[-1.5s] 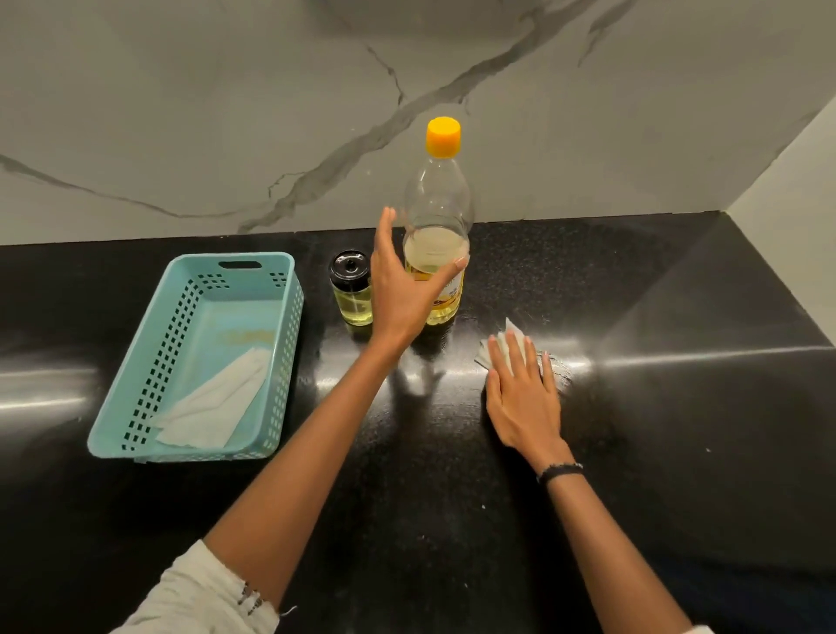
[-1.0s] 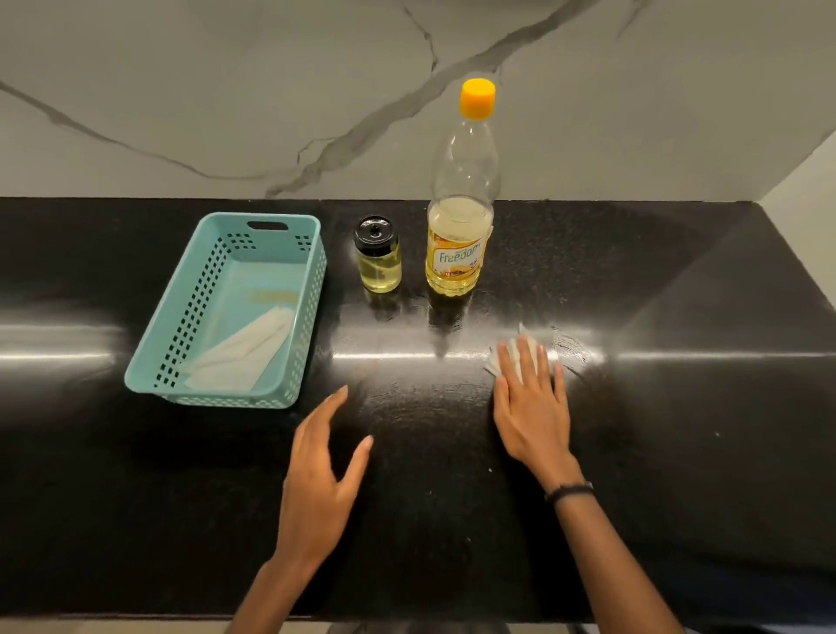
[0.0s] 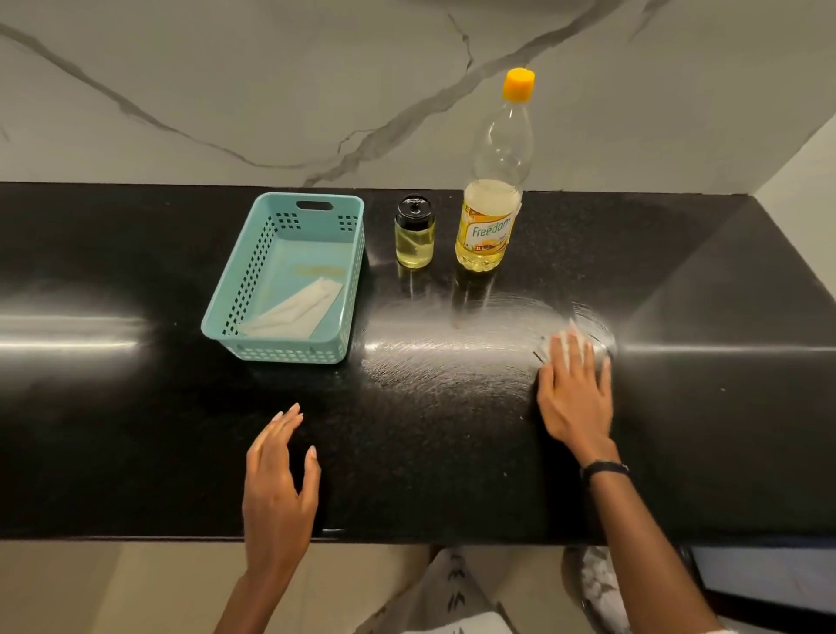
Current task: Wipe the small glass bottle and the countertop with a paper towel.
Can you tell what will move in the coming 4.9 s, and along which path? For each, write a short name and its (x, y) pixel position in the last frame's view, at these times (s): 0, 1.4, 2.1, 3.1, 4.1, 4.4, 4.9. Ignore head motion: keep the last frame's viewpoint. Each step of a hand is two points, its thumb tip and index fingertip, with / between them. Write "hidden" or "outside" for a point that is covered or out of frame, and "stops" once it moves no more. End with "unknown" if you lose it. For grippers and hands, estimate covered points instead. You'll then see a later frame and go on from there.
white paper towel: (570, 349) (580, 362) (588, 522) (393, 462) (474, 451) (352, 451) (546, 465)
right hand: (547, 362)/(559, 332) (540, 365)/(576, 342) (539, 545)/(580, 500) (380, 504)/(372, 454) (431, 479)/(454, 424) (342, 489)/(339, 437) (531, 498)/(538, 443)

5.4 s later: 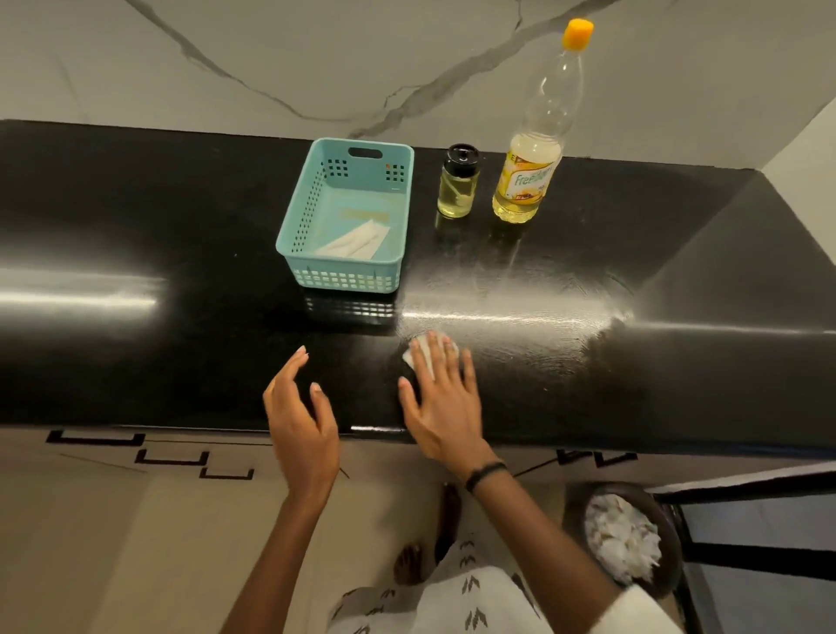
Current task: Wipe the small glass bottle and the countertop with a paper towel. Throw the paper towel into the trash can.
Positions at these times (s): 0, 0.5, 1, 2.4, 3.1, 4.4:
white paper towel: (430, 354) (370, 397) (371, 377) (618, 385) (538, 463) outside
left hand: (318, 385)/(307, 351) (303, 417)/(289, 384) (325, 433)/(311, 398) (426, 483)/(426, 441) (498, 468)/(502, 454) outside
right hand: (407, 381)/(420, 344) (366, 433)/(357, 390) (358, 412)/(358, 370) (602, 407)/(610, 366) (554, 479)/(529, 437) outside

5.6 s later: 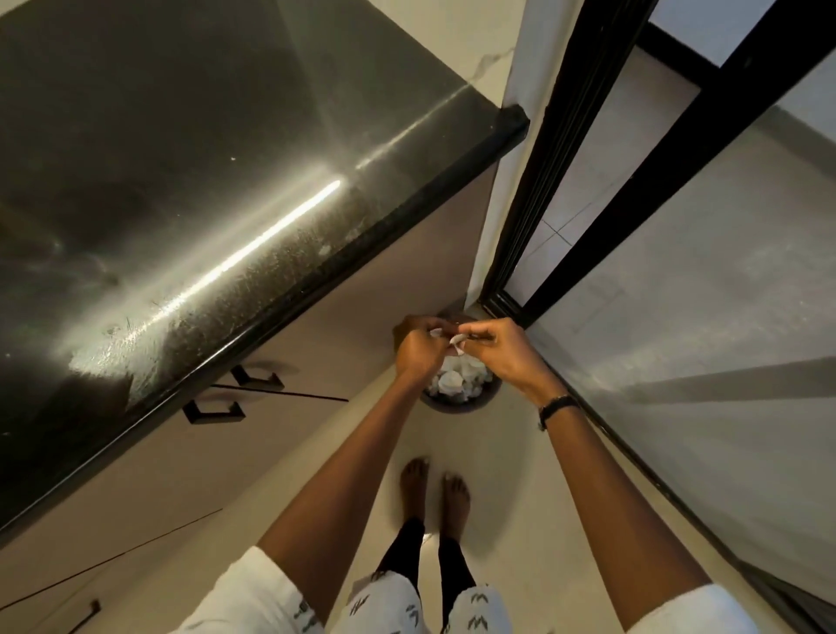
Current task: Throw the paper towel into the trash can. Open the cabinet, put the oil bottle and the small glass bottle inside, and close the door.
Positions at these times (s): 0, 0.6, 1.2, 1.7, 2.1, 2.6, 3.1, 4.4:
left hand: (455, 334)/(456, 333) (454, 331)/(461, 325) (441, 359)/(436, 336) (420, 359)/(421, 337) (271, 320)/(272, 285) unknown
right hand: (459, 345)/(456, 331) (479, 335)/(477, 325) (495, 356)/(496, 323) (485, 340)/(484, 301) (373, 266)/(350, 215) unknown

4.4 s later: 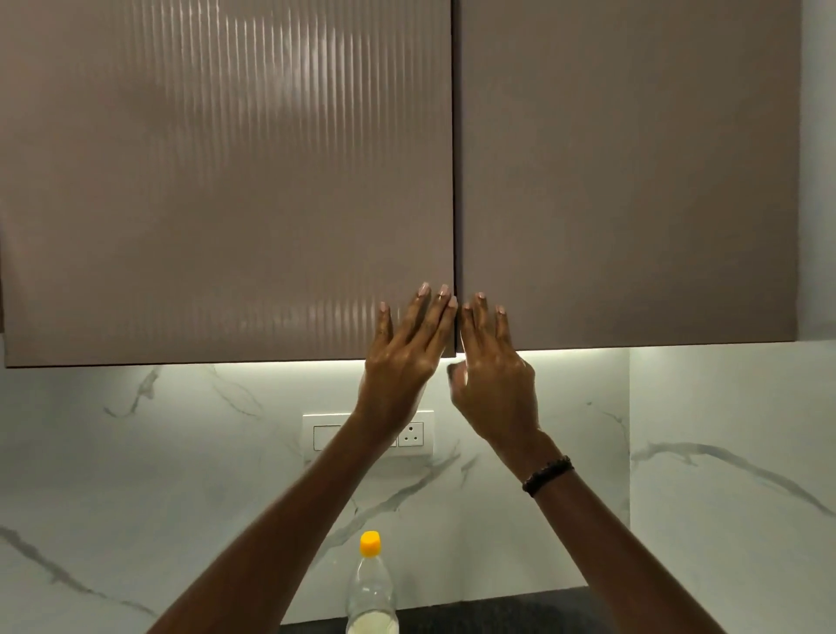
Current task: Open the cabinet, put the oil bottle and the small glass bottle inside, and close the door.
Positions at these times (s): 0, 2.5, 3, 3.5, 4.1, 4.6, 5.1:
oil bottle with yellow cap: (371, 601) (371, 601) (371, 601) (371, 601) (371, 601) (371, 601) (385, 618)
brown cabinet door: (229, 177) outside stops

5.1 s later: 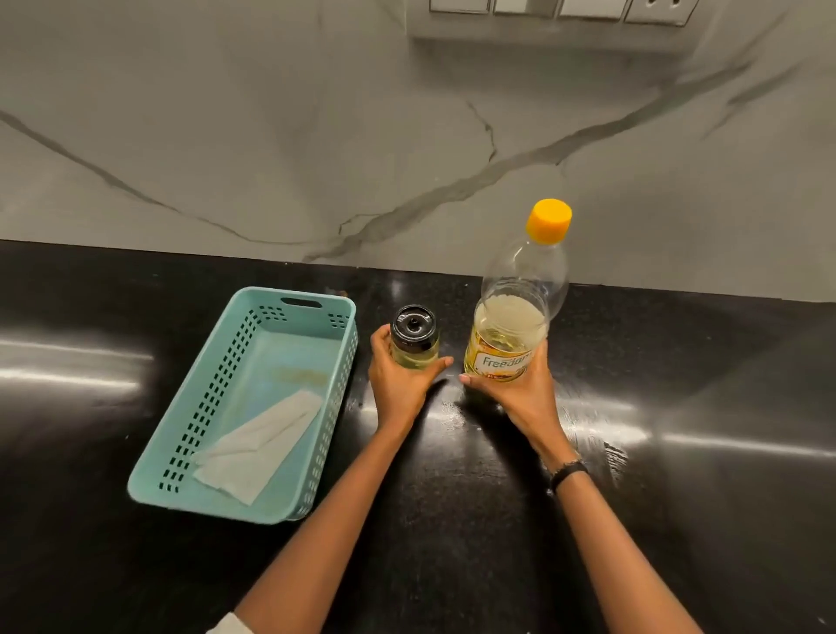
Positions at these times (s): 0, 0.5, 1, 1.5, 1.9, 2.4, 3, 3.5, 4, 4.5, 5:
oil bottle with yellow cap: (519, 298) (487, 314) (595, 276) hidden hidden hidden hidden hidden hidden hidden hidden
small glass bottle with black lid: (414, 339) (417, 340) (389, 317) hidden hidden hidden hidden hidden hidden hidden hidden
left hand: (453, 360)/(401, 328) (446, 355)/(413, 334) (439, 340)/(391, 306) unknown
right hand: (462, 378)/(514, 324) (457, 376)/(498, 332) (475, 368)/(539, 299) unknown

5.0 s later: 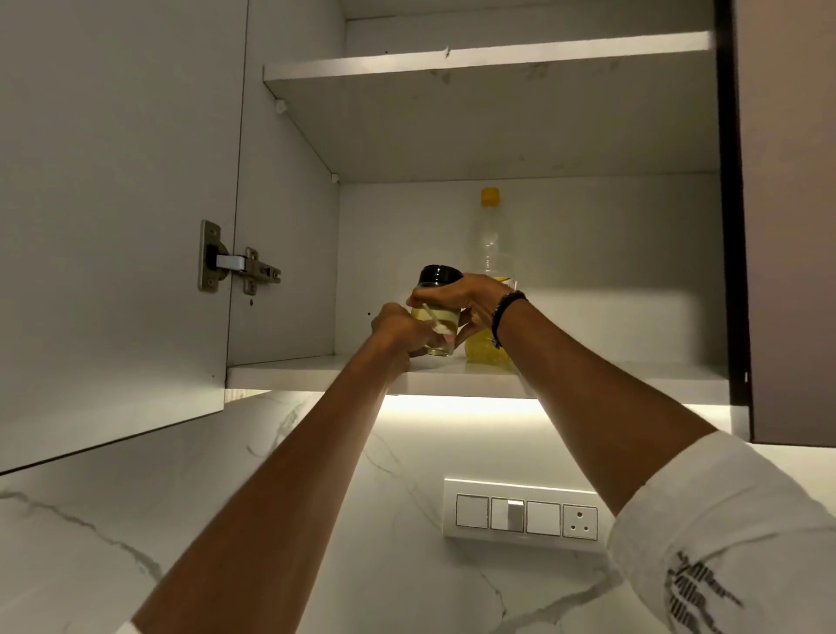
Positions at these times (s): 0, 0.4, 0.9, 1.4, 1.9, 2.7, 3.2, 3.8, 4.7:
left hand: (450, 339)/(425, 324) (447, 340)/(423, 329) (430, 350)/(419, 336) (381, 298)/(379, 265) (386, 314)/(394, 284) (389, 323)/(393, 294) (413, 282)/(414, 252) (408, 372)/(403, 286) unknown
right hand: (411, 302)/(427, 306) (406, 304)/(426, 297) (402, 310)/(428, 297) (433, 301)/(431, 279) (434, 308)/(435, 287) (430, 311)/(434, 291) (445, 256)/(445, 245) (486, 289)/(499, 198) unknown

